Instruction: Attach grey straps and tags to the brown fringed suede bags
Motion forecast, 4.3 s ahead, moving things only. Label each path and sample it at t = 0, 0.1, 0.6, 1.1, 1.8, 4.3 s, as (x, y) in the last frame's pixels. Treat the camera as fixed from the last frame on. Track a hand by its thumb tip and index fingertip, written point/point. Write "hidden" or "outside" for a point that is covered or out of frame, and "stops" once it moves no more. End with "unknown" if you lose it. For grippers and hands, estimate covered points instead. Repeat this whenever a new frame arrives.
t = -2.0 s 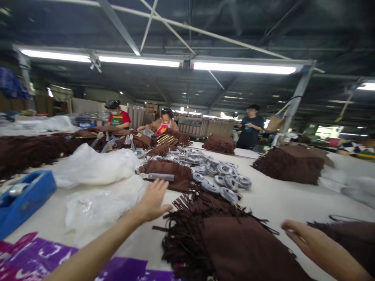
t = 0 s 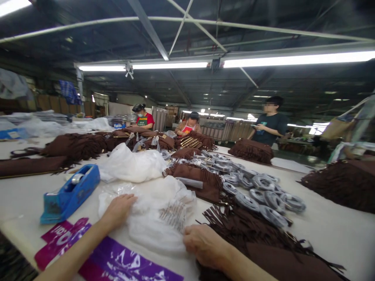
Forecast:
translucent plastic bag of tags: (162, 215) (165, 215) (185, 213) (184, 224) (206, 227) (209, 248)
left hand: (126, 205)/(138, 198) (130, 205)/(142, 196) (169, 220)/(170, 227) (151, 230)/(174, 220) (164, 219)/(181, 208) (178, 233)/(179, 231)
right hand: (192, 249)/(194, 255) (203, 243)/(203, 251) (197, 245)/(190, 248) (215, 245)/(209, 247) (246, 238)/(241, 235) unknown

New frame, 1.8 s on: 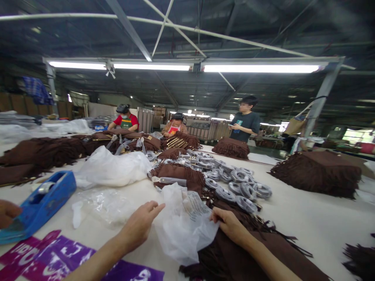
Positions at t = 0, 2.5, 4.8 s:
translucent plastic bag of tags: (185, 221) (188, 240) hidden
left hand: (147, 220)/(164, 207) (160, 231)/(161, 229) outside

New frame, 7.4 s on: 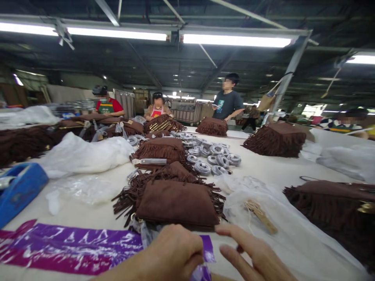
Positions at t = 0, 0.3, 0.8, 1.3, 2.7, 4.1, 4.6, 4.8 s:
brown fringed suede bag with grey strap: (176, 203) (176, 203) (168, 202) (173, 201) (178, 200) (181, 200) stops
brown cardboard hang tag: (221, 278) (200, 272) (177, 229) (176, 227) (151, 224) stops
thin white tag fastener: (222, 249) (190, 232) (150, 209) (147, 211) (126, 208) (125, 200) stops
left hand: (197, 257)/(195, 275) (177, 213)/(175, 223) (129, 220)/(130, 221) (126, 219)/(129, 216) (125, 214)/(128, 209) (126, 198)/(120, 209) (132, 206)/(129, 215) (132, 205)/(128, 214)
right hand: (212, 246)/(207, 221) (175, 219)/(171, 216) (154, 209)/(156, 217) (150, 209)/(152, 215) (133, 209)/(138, 212) (128, 207)/(127, 212) (132, 203)/(132, 209) (133, 203)/(133, 210)

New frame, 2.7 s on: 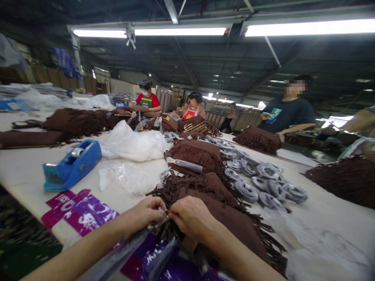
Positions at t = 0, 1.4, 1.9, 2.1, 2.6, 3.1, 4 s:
brown cardboard hang tag: (189, 244) (195, 245) (192, 243) (191, 243) (191, 242) (170, 214) (172, 210)
thin white tag fastener: (163, 211) (166, 204) (167, 200) (167, 201) (166, 203) (166, 200) (164, 207)
left hand: (163, 219)/(165, 213) (168, 203)/(161, 213) (170, 211)/(166, 220) (171, 212)/(166, 219) (170, 214)/(162, 220) (164, 208)/(161, 208) (167, 214)/(162, 200)
right hand: (170, 216)/(175, 221) (168, 214)/(166, 218) (170, 208)/(170, 216) (171, 208)/(170, 216) (170, 208)/(169, 216) (186, 210)/(181, 204) (182, 214)/(178, 213)

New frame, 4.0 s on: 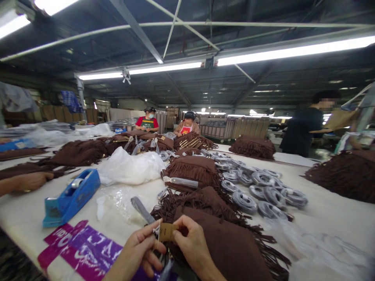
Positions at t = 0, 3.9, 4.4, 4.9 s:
brown fringed suede bag with grey strap: (192, 172) (195, 168) (203, 174) (198, 176)
left hand: (161, 235)/(159, 222) (180, 185)/(183, 183) (191, 162)/(186, 167) (183, 149)/(180, 153)

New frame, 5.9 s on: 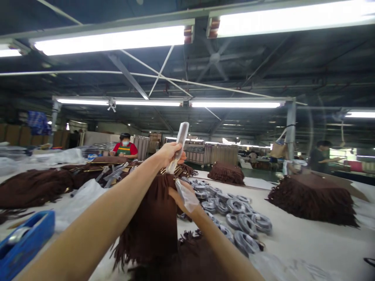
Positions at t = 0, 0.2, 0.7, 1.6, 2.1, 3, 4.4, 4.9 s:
brown fringed suede bag with grey strap: (152, 219) (158, 216) (173, 279) (171, 278) (181, 272) (173, 273) stops
left hand: (183, 146)/(183, 148) (194, 149)/(197, 144) outside outside outside (79, 271)/(95, 252) (107, 272)/(120, 263) outside

